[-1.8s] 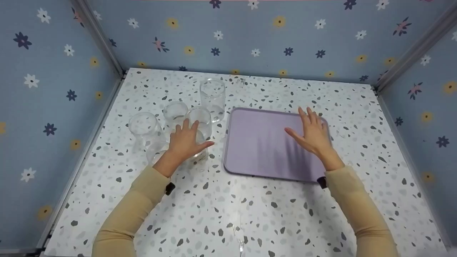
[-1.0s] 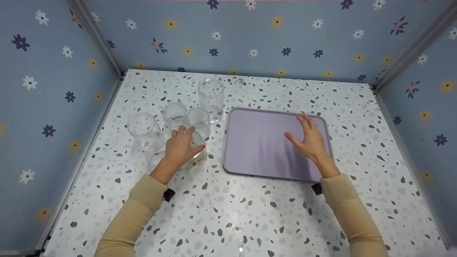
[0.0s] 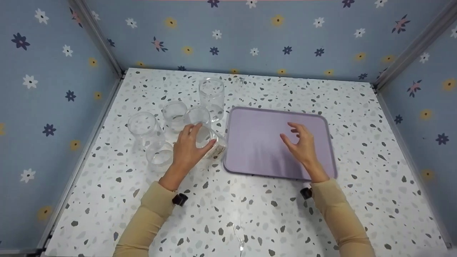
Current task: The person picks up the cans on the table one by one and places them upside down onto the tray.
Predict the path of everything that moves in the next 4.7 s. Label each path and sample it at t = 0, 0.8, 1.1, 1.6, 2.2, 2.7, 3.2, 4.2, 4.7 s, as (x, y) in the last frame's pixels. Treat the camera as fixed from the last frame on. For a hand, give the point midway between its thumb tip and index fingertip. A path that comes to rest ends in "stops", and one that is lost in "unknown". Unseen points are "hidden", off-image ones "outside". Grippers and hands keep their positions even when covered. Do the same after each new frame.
clear faceted jar with yellow label: (210, 142) (229, 136) (234, 136) (243, 140) (247, 143) (249, 142) (249, 140) (276, 126) (286, 123)
left hand: (204, 129) (211, 124) (211, 124) (218, 128) (223, 130) (224, 129) (221, 127) (203, 114) (199, 109)
right hand: (279, 126) (267, 131) (264, 132) (258, 133) (257, 134) (257, 134) (260, 131) (277, 117) (288, 111)

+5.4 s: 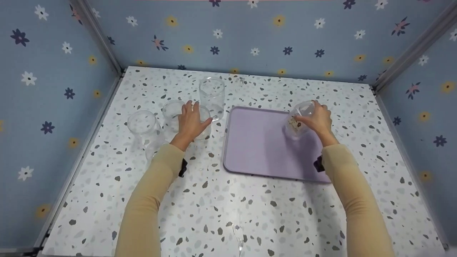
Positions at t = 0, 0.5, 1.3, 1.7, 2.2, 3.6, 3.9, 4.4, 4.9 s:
clear faceted jar with yellow label: (301, 119) (310, 118) (316, 119) stops
medium clear round jar: (199, 122) (199, 122) (199, 122) (199, 123) (199, 122) (213, 121) (219, 121) (230, 117) (238, 116)
left hand: (200, 107) (200, 107) (200, 110) (200, 109) (200, 109) (213, 108) (216, 107) (218, 104) (220, 104)
right hand: (300, 106) (309, 105) (314, 107) (314, 106) (315, 104) (303, 96) (293, 97) (282, 101) (274, 106)

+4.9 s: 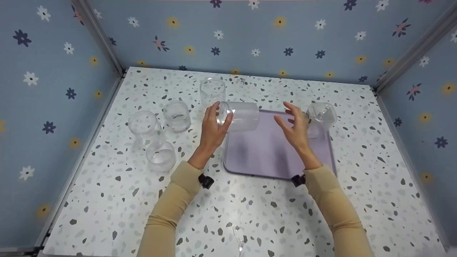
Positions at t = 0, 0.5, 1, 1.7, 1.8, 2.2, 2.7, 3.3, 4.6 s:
medium clear round jar: (239, 116) (243, 118) (249, 122) (252, 128) (252, 128) (254, 127) (257, 127) (269, 123) (274, 117)
left hand: (221, 104) (224, 107) (227, 112) (232, 116) (232, 117) (232, 116) (228, 112) (221, 104) (214, 82)
right hand: (274, 106) (269, 112) (265, 121) (261, 122) (261, 122) (261, 121) (264, 119) (265, 114) (267, 103)

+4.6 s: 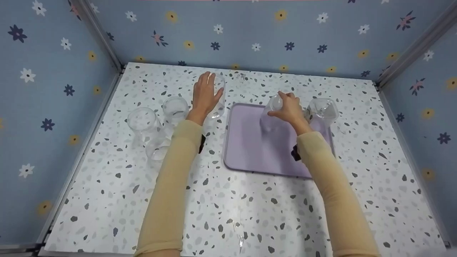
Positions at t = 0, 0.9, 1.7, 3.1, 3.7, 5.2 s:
tall clear round jar: (214, 96) (214, 96) (213, 95) (223, 96) (235, 92) (246, 115)
left hand: (213, 78) (216, 75) (214, 76) (220, 78) (224, 76) (216, 102)

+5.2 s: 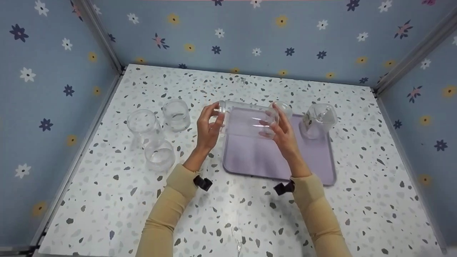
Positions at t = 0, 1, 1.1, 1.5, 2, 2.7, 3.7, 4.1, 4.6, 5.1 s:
tall clear round jar: (247, 119) (242, 116) (240, 117) (247, 115) (248, 112) stops
left hand: (217, 105) (206, 108) (205, 110) (200, 115) (185, 121) (171, 132) (161, 134) (161, 137) (162, 139) (165, 140)
right hand: (268, 110) (259, 106) (257, 106) (250, 104) (244, 99) (241, 94) (238, 93) stops

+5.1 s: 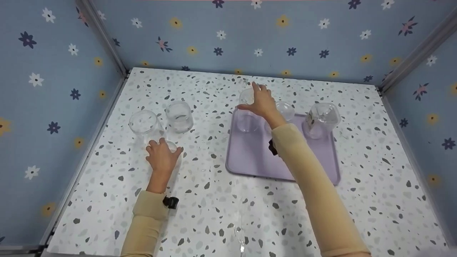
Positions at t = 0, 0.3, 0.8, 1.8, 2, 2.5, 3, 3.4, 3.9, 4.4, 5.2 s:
short clear round jar: (164, 153) (168, 151) (180, 146) (207, 143) (213, 143) (229, 145) (238, 147) (242, 149) (242, 150) (255, 152) (279, 156)
left hand: (168, 141) (171, 138) (180, 132) (196, 129) (201, 130) (215, 132) (225, 134) (228, 136) (228, 136) (219, 134) (191, 126)
right hand: (240, 91) (243, 90) (247, 91) (255, 109) (255, 116) (252, 129) (247, 139) (245, 145) (245, 146) (252, 147) (271, 148)

